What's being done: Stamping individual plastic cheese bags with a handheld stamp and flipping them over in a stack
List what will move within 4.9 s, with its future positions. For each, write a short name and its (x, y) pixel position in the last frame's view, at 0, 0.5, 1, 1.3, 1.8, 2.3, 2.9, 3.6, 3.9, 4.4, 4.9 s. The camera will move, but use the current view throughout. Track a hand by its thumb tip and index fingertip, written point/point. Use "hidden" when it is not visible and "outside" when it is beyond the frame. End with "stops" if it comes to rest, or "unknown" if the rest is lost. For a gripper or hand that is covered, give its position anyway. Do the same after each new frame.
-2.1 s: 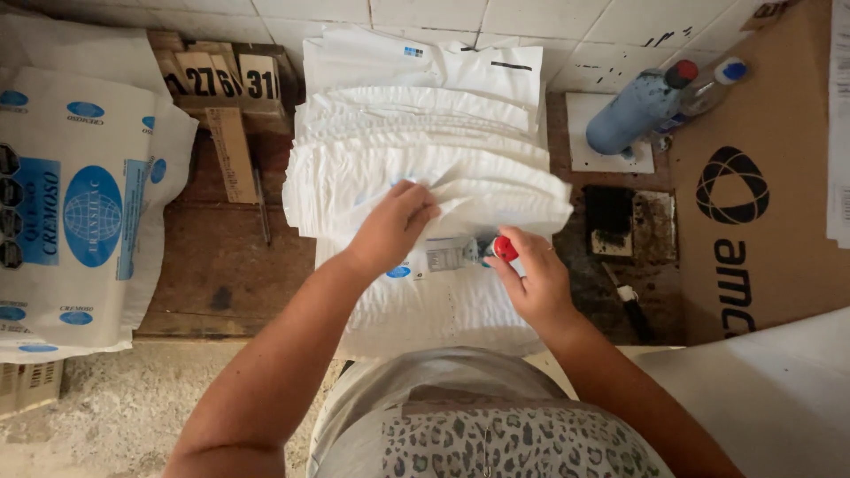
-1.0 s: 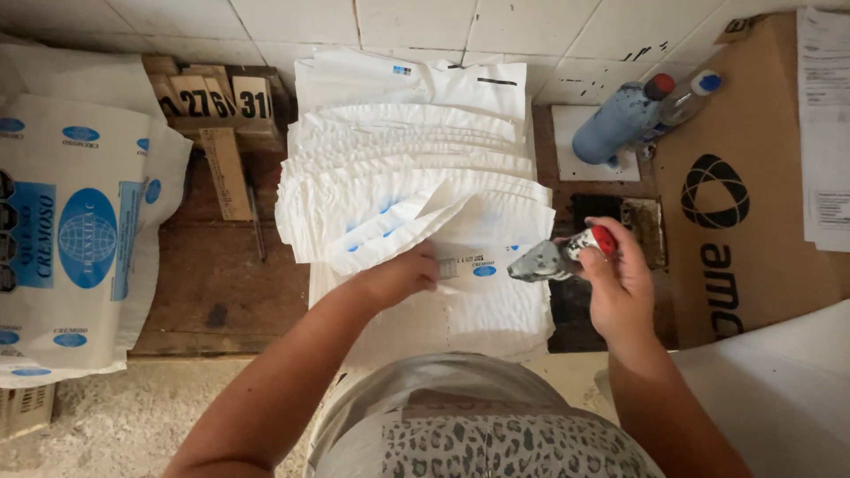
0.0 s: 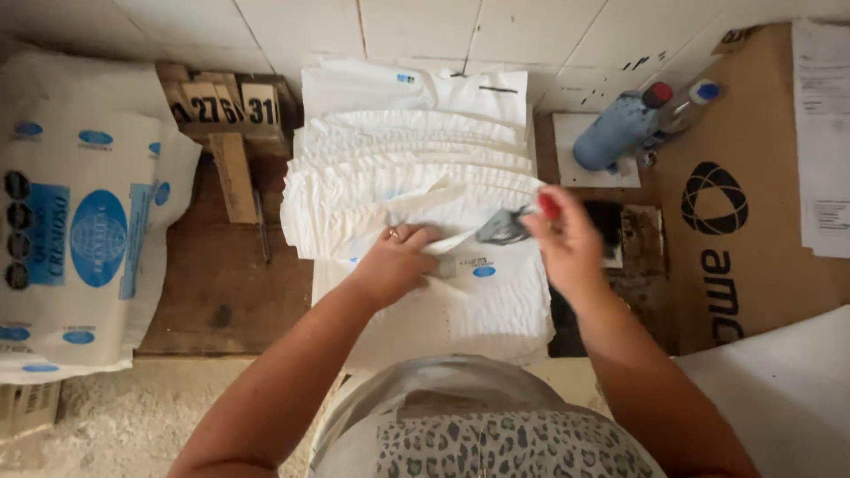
red-handled metal stamp: (515, 222) (481, 263) (624, 198) (626, 218) (568, 244) (501, 246) (555, 254) (519, 247) (539, 276) (501, 258) (526, 301)
white plastic cheese bag: (436, 259) (435, 221) hidden hidden hidden hidden hidden hidden hidden hidden hidden
white plastic cheese bag: hidden (435, 296) (445, 272) (449, 243) (442, 217) hidden hidden hidden hidden hidden hidden
white plastic cheese bag: hidden hidden hidden hidden (446, 290) (430, 272) (436, 252) hidden hidden hidden hidden
white plastic cheese bag: hidden hidden hidden hidden hidden hidden hidden (439, 287) (440, 257) hidden hidden
white plastic cheese bag: hidden hidden hidden hidden hidden hidden hidden hidden (439, 310) (439, 285) (441, 260)
left hand: (423, 288)/(432, 271) (431, 245)/(430, 240) (431, 284)/(431, 276) (432, 262)/(427, 257) (427, 239)/(423, 236) (448, 318)/(455, 304) (428, 288)/(427, 284) (424, 314)/(435, 296) (430, 278)/(428, 273) (426, 330)/(444, 305) (430, 280)/(434, 278)
right hand: (529, 221)/(541, 193) (477, 271)/(486, 243) (639, 199)/(660, 177) (629, 218)/(652, 195) (575, 242)/(593, 215) (505, 247)/(520, 219) (576, 243)/(584, 214) (533, 248)/(545, 218) (556, 278)/(570, 243) (507, 264)/(518, 232) (532, 309)/(543, 275)

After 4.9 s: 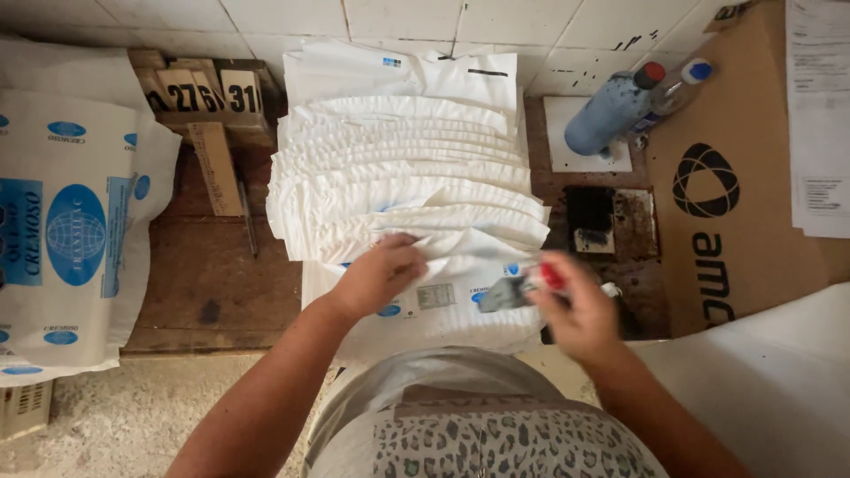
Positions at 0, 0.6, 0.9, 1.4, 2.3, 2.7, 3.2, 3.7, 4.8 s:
red-handled metal stamp: (518, 288) (558, 216) (623, 212) (608, 209) (501, 262) (518, 300) (506, 261) (534, 307) (615, 212)
white plastic cheese bag: (432, 305) (427, 276) (438, 274) (436, 248) hidden hidden hidden hidden hidden
white plastic cheese bag: hidden hidden hidden (440, 301) (432, 295) (429, 252) hidden hidden hidden
white plastic cheese bag: hidden hidden hidden hidden hidden (431, 312) (428, 292) (430, 263) hidden
white plastic cheese bag: hidden hidden hidden hidden hidden hidden hidden (431, 318) (429, 286)
left hand: (421, 270)/(425, 267) (414, 327)/(432, 294) (418, 316)/(423, 303) (419, 269)/(416, 261) (406, 319)/(417, 302) (413, 274)/(412, 268) (404, 346)/(435, 322) (415, 287)/(416, 281) (418, 347)/(427, 320)
right hand: (524, 296)/(535, 262) (574, 218)/(590, 187) (631, 210)/(652, 184) (610, 210)/(630, 187) (508, 272)/(520, 241) (528, 314)/(542, 278) (521, 262)/(534, 233) (536, 314)/(554, 278) (623, 210)/(645, 184)

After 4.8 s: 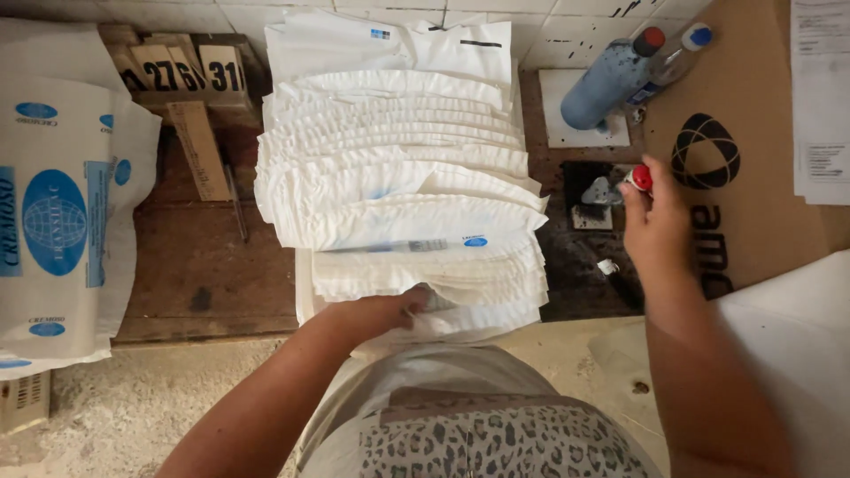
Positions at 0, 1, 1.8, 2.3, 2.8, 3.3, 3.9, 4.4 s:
red-handled metal stamp: (614, 187) (469, 271) (502, 237) (504, 223) (543, 272) (472, 256) (618, 186) (614, 180)
white plastic cheese bag: (425, 268) (432, 216) (422, 215) hidden hidden hidden hidden hidden
white plastic cheese bag: hidden (423, 286) (423, 286) (423, 284) (423, 263) hidden hidden hidden
white plastic cheese bag: hidden hidden hidden hidden hidden (423, 290) (430, 277) (432, 222)
left hand: (416, 329)/(424, 303) (420, 240)/(405, 197) (411, 291)/(394, 230) (411, 322)/(421, 298) (406, 266)/(411, 266) (440, 316)/(443, 312) (412, 302)/(406, 300) (419, 267)/(412, 223)
right hand: (622, 185)/(645, 157) (469, 285)/(477, 255) (522, 224)/(528, 200) (528, 204)/(531, 185) (556, 275)/(570, 237) (478, 262)/(486, 227) (624, 183)/(644, 157) (622, 180)/(643, 156)

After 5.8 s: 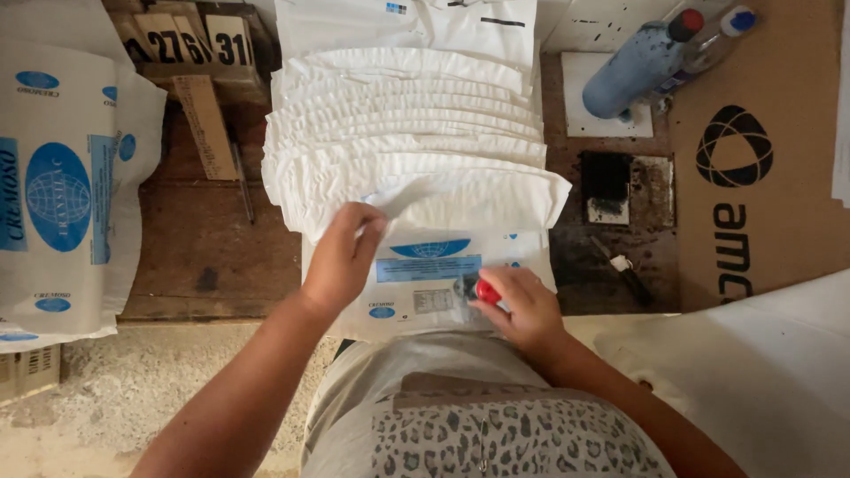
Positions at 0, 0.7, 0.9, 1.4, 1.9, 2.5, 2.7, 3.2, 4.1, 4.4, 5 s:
red-handled metal stamp: (475, 288) (515, 226) (525, 225) (481, 279) (585, 202) (627, 181) (624, 177) (484, 277) (476, 277) (490, 256) (481, 216)
white plastic cheese bag: (425, 281) (424, 292) (426, 290) (436, 207) hidden hidden hidden hidden hidden hidden hidden
white plastic cheese bag: hidden hidden hidden (430, 286) (433, 280) (440, 257) (436, 206) (443, 205) hidden hidden hidden
white plastic cheese bag: hidden hidden hidden hidden hidden hidden (432, 284) (432, 284) (431, 203) (428, 186) hidden
left hand: (377, 230)/(378, 222) (382, 312)/(382, 310) (383, 305)/(383, 292) (361, 206)/(356, 193) (391, 329)/(418, 288) (405, 265)/(402, 261) (400, 238)/(396, 232) (405, 318)/(421, 277) (385, 232)/(385, 230) (384, 208)/(383, 207) (428, 288)/(444, 269)
right hand: (474, 301)/(479, 271) (545, 210)/(550, 192) (559, 208)/(560, 190) (481, 296)/(489, 263) (594, 207)/(622, 176) (632, 181)/(655, 155) (631, 175)/(655, 150) (481, 292)/(491, 261) (477, 292)/(485, 262) (490, 270)/(507, 243) (489, 214)/(503, 179)

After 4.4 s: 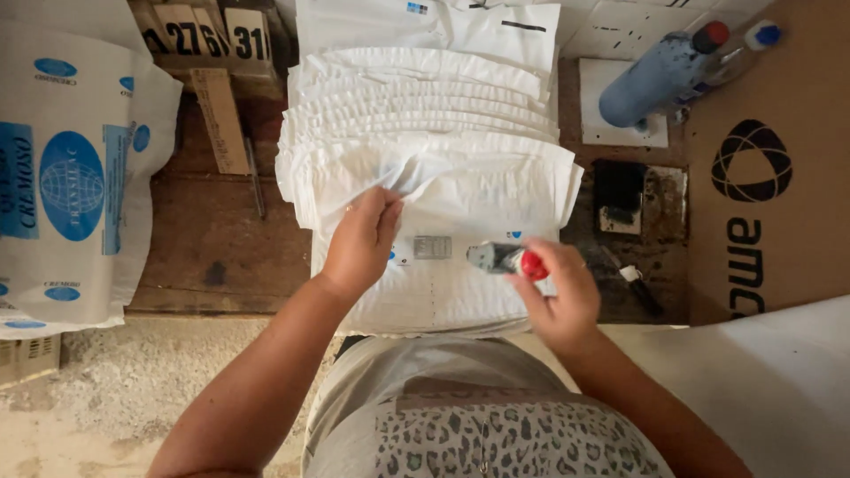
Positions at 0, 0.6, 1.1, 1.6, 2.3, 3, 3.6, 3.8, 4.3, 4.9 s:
red-handled metal stamp: (505, 260) (496, 219) (663, 189) (645, 189) (482, 246) (518, 252) (546, 219) (537, 257) (500, 240) (649, 190)
white plastic cheese bag: (436, 272) (436, 272) (436, 272) (446, 271) (445, 211) hidden hidden hidden hidden hidden
white plastic cheese bag: hidden hidden hidden hidden (438, 280) (443, 228) hidden hidden hidden hidden
white plastic cheese bag: hidden hidden hidden hidden hidden (439, 282) (438, 259) (442, 236) hidden hidden
white plastic cheese bag: hidden hidden hidden hidden hidden hidden hidden (437, 291) (440, 272) (450, 255)
left hand: (399, 206)/(398, 205) (439, 288)/(456, 271) (418, 285)/(428, 261) (432, 261)/(430, 255) (430, 234)/(431, 228) (429, 232)/(425, 232) (428, 278)/(429, 264) (430, 246)/(430, 243) (419, 310)/(447, 285) (433, 266)/(434, 259)
right hand: (505, 274)/(524, 248) (505, 217)/(522, 183) (677, 186)/(704, 159) (651, 189)/(675, 164) (478, 255)/(489, 226) (520, 258)/(539, 225) (562, 222)/(585, 189) (553, 264)/(573, 226) (503, 241)/(517, 206) (655, 192)/(682, 165)

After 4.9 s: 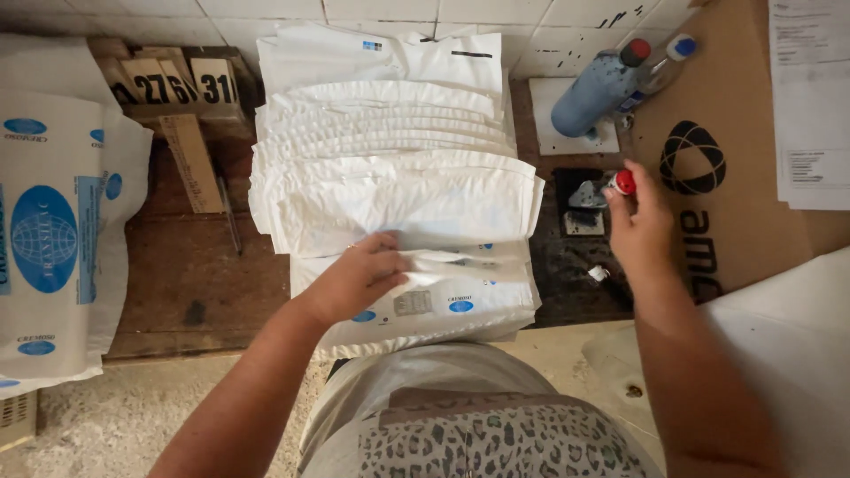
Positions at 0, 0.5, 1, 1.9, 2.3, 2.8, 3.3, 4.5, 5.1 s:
red-handled metal stamp: (600, 190) (600, 187) (449, 282) (519, 237) (456, 289) (606, 187) (598, 192) (472, 287) (520, 248)
white plastic cheese bag: (422, 268) (416, 218) (413, 214) hidden hidden hidden hidden hidden hidden
white plastic cheese bag: hidden (416, 292) (416, 292) (411, 272) (410, 236) hidden hidden hidden hidden
white plastic cheese bag: hidden hidden hidden hidden (415, 301) (419, 294) (420, 278) (420, 233) (413, 222)
left hand: (406, 281)/(406, 274) (396, 237)/(391, 233) (392, 214)/(387, 214) (391, 280)/(394, 273) (407, 259)/(406, 246) (401, 322)/(404, 320) (400, 301)/(413, 290) (411, 247)/(395, 249) (406, 317)/(406, 303)
right hand: (605, 191)/(625, 164) (611, 186)/(631, 160) (447, 294)/(448, 264) (541, 224)/(547, 195) (453, 301)/(456, 270) (621, 190)/(644, 162) (603, 194)/(623, 167) (472, 303)/(477, 271) (535, 247)/(547, 214)

